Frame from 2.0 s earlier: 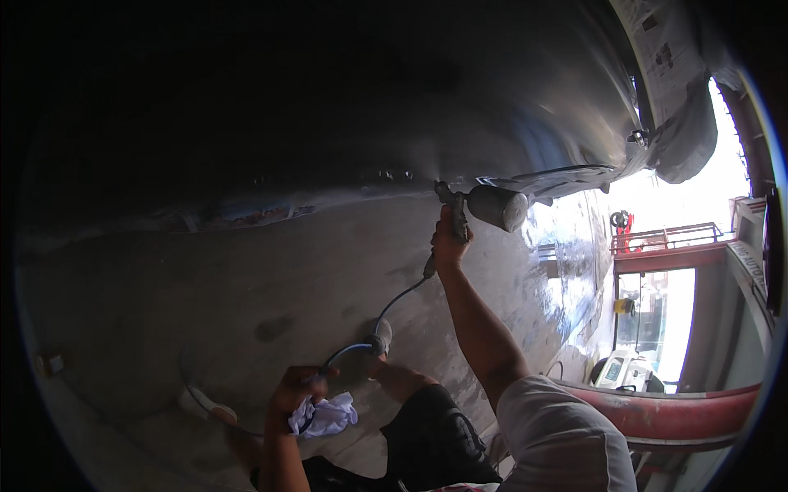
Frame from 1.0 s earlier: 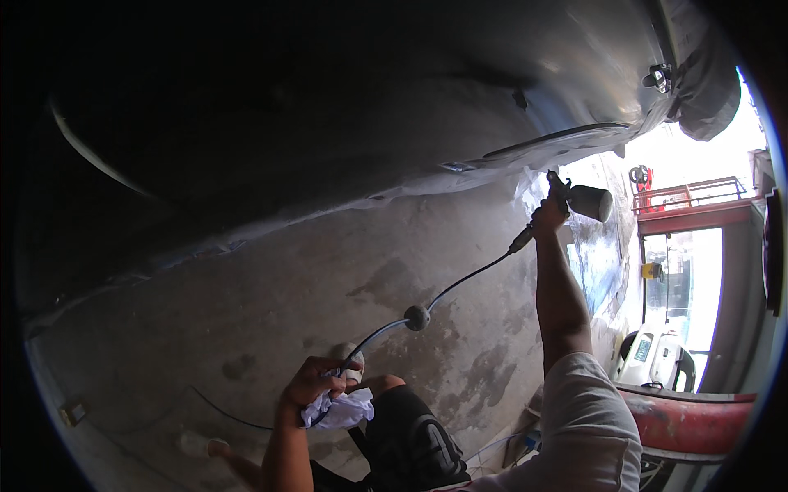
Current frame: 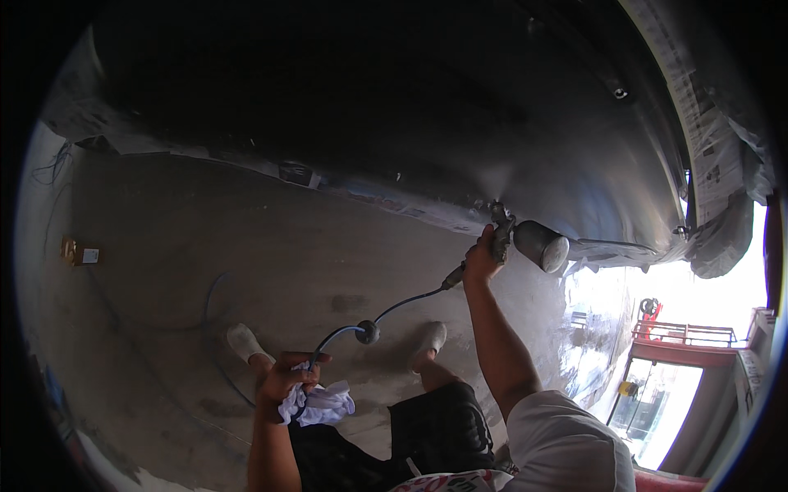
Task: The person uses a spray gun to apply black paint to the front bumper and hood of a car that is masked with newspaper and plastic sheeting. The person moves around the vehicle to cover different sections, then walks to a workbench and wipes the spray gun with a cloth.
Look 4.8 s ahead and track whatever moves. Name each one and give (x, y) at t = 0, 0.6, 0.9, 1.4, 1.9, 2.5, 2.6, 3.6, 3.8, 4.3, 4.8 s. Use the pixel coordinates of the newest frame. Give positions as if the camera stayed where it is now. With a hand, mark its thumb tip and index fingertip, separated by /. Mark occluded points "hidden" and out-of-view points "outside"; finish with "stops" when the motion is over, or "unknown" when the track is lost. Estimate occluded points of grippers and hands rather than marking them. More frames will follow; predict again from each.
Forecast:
metal spray gun with paint cup: (517, 236) (459, 181) (397, 148) (281, 87) (429, 146) (621, 254) (637, 260) (658, 289) (660, 280) (652, 266) (601, 208)
crumpled white cloth: (320, 403) (312, 404) (311, 404) (307, 407) (330, 408) (448, 452) (501, 440) (618, 376) (612, 385) (545, 458) outside
blue air hose with ball filter: (367, 332) (333, 319) (311, 317) (272, 295) (373, 316) (550, 387) (581, 387) (635, 351) (635, 346) (609, 389) (413, 477)
left hand: (309, 378)/(326, 361) (297, 379)/(309, 356) (295, 383)/(306, 359) (288, 388)/(295, 360) (313, 384)/(327, 361) (461, 432)/(466, 418) (508, 428)/(510, 416) (615, 373)/(613, 369) (611, 382)/(608, 376) (552, 444)/(551, 427) outside/(257, 478)
right hand: (487, 227)/(481, 234) (420, 177)/(423, 179) (354, 152)/(359, 151) (245, 109)/(252, 107) (391, 153)/(392, 160) (609, 258)/(602, 261) (627, 264)/(621, 267) (652, 278)/(649, 282) (655, 272)/(650, 275) (645, 258)/(636, 269) (564, 191)/(558, 212)

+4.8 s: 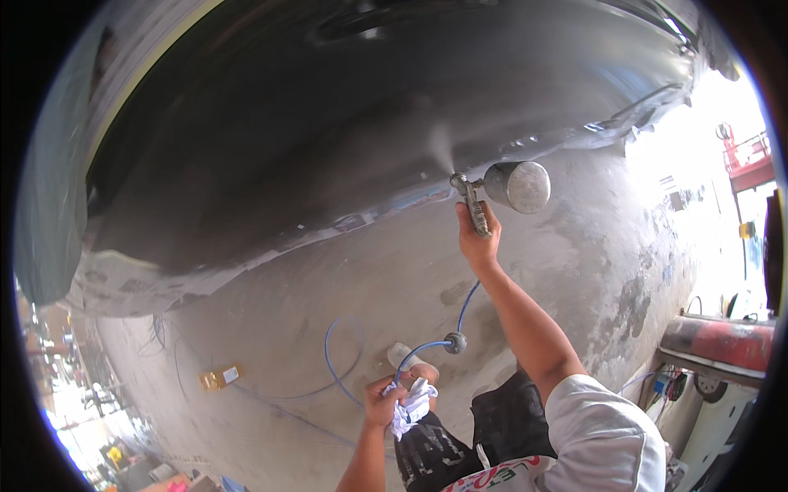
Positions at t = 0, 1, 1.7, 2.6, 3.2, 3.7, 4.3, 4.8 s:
metal spray gun with paint cup: (491, 191) (193, 286) (441, 194) (652, 134) (681, 122) (651, 130) (546, 152) (353, 221)
crumpled white cloth: (411, 406) (343, 450) (425, 405) (625, 284) (644, 245) (626, 285) (473, 405) (391, 436)
blue air hose with ball filter: (454, 343) (289, 391) (477, 334) (661, 234) (674, 195) (659, 229) (530, 323) (382, 374)
left hand: (404, 390)/(408, 376) (328, 444)/(324, 431) (417, 394)/(422, 380) (624, 279)/(622, 274) (642, 240)/(640, 237) (625, 280)/(623, 275) (471, 392)/(477, 375) (373, 428)/(374, 412)
right hand: (460, 206)/(470, 211) (190, 309)/(202, 303) (418, 220)/(424, 217) (646, 135)/(643, 139) (670, 114)/(669, 121) (640, 130)/(639, 137) (522, 166)/(527, 174) (329, 247)/(339, 239)

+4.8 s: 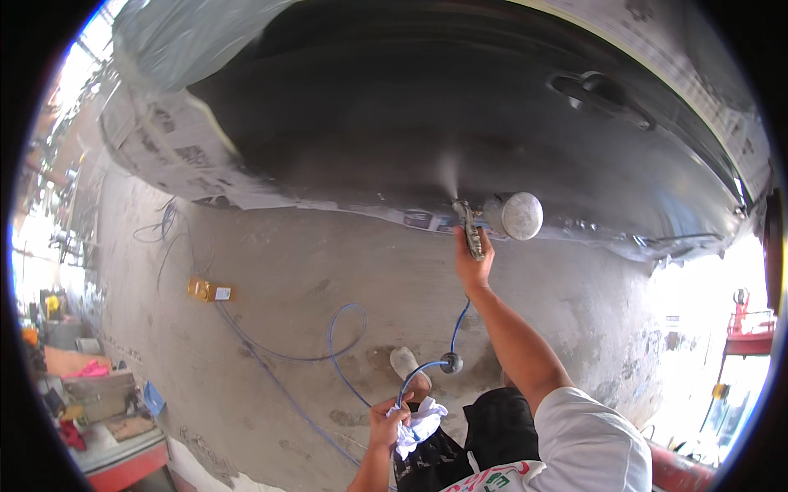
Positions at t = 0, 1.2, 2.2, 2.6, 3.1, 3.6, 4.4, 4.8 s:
metal spray gun with paint cup: (490, 220) (425, 183) (691, 259) (709, 268) (719, 266) (693, 254) (544, 214) (374, 184)
crumpled white cloth: (420, 424) (406, 413) (623, 360) (647, 343) (644, 344) (617, 371) (423, 418) (380, 436)
blue air hose with ball filter: (451, 363) (446, 335) (661, 337) (680, 324) (685, 316) (662, 338) (472, 355) (390, 356)
left hand: (406, 411)/(410, 396) (394, 402)/(396, 387) (623, 348)/(621, 345) (647, 333)/(645, 332) (644, 334)/(642, 333) (618, 363)/(619, 357) (411, 401)/(414, 384) (361, 424)/(362, 408)
right hand: (458, 230)/(466, 228) (399, 198)/(408, 201) (686, 259)/(683, 262) (704, 263)/(702, 265) (714, 259)/(713, 263) (686, 253)/(683, 255) (513, 221)/(519, 221) (347, 201)/(361, 206)

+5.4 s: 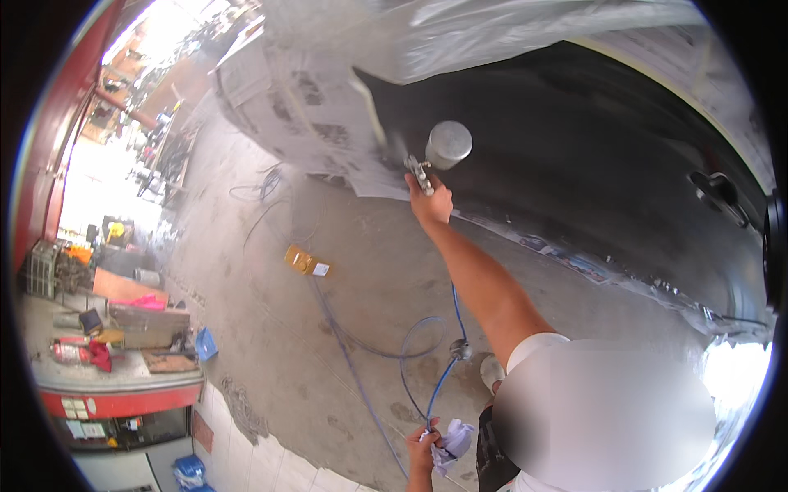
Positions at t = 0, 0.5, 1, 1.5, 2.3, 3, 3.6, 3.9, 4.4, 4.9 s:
metal spray gun with paint cup: (432, 160) (638, 251) (735, 319) hidden hidden (740, 321) (641, 260) (531, 204) (422, 141) (617, 225)
crumpled white cloth: (453, 444) (495, 435) (619, 426) (685, 414) (711, 415) (617, 450) (485, 489) hidden hidden hidden
blue air hose with ball filter: (461, 351) (578, 390) (677, 408) (718, 405) (733, 400) (678, 416) (556, 425) (504, 407) (449, 390) (566, 407)
left hand: (435, 434)/(437, 421) (493, 420)/(498, 406) (628, 409)/(628, 402) (691, 403)/(687, 398) (713, 406)/(713, 402) (623, 438)/(627, 427) (470, 472)/(474, 457) unknown
right hand: (409, 176)/(422, 181) (622, 264)/(619, 273) (731, 323)/(725, 327) (758, 341)/(754, 343) unknown

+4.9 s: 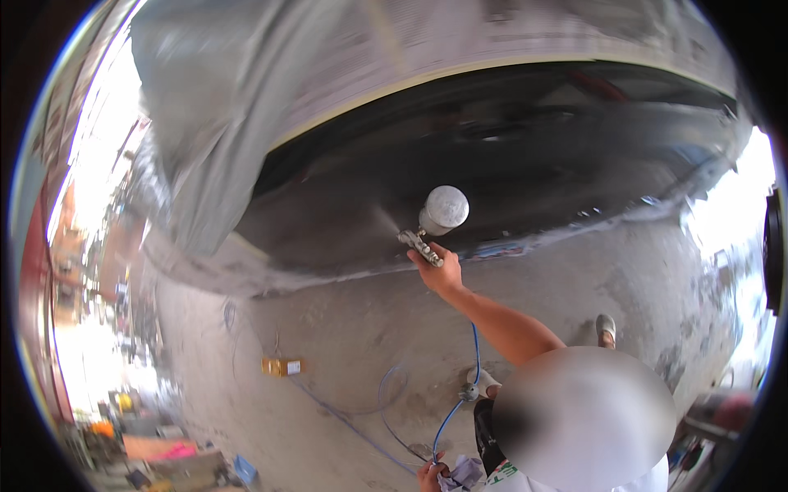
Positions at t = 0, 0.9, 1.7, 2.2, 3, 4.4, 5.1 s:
metal spray gun with paint cup: (430, 228) (706, 178) (747, 187) (716, 199) (689, 200) (739, 220) (703, 305)
crumpled white cloth: hidden hidden (722, 314) (704, 280) (693, 284) (708, 302) (643, 452)
blue air hose with ball filter: (469, 392) (708, 292) (742, 261) (720, 254) (703, 253) (730, 280) (677, 383)
right hand: (411, 253)/(423, 255) (702, 185)/(698, 190) (742, 184)/(740, 188) (714, 206)/(714, 203) (689, 211)/(688, 205) (734, 224)/(733, 224) (701, 330)/(697, 316)

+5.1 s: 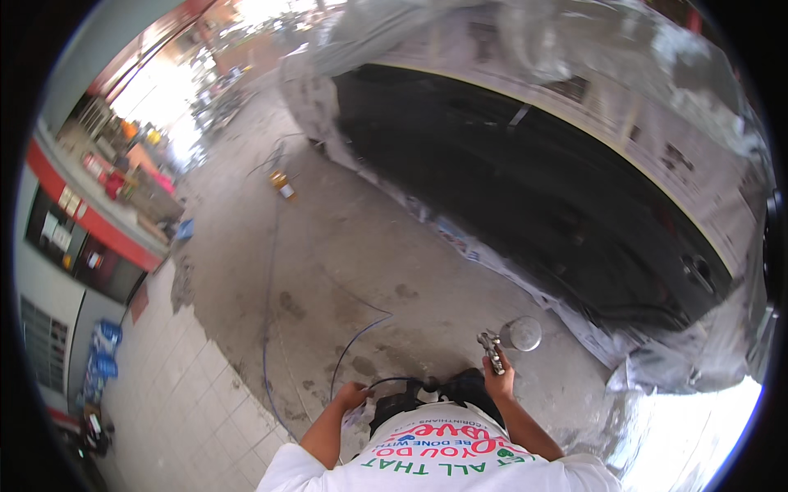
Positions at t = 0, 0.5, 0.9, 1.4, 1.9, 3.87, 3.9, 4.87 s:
metal spray gun with paint cup: (506, 342) (311, 259) (217, 236) (177, 195) (174, 153) (98, 237) (96, 240) (70, 344)
crumpled white cloth: (355, 415) (287, 373) (240, 336) (164, 191) (166, 147) (127, 222) (126, 225) (82, 332)
blue air hose with ball filter: (428, 385) (340, 329) (243, 280) (227, 182) (204, 149) (118, 226) (117, 228) (83, 321)
left hand: (373, 392)/(370, 395) (344, 431)/(340, 436) (230, 310)/(228, 318) (175, 182)/(166, 183) (175, 143)/(168, 141) (119, 228)/(119, 235) (119, 231)/(120, 237) (77, 345)/(80, 344)
right hand: (485, 359)/(493, 345) (306, 281)/(306, 267) (221, 252)/(218, 246) (188, 211)/(185, 209) (181, 165)/(179, 163) (100, 239)/(100, 242) (98, 242)/(98, 245) (71, 350)/(71, 351)

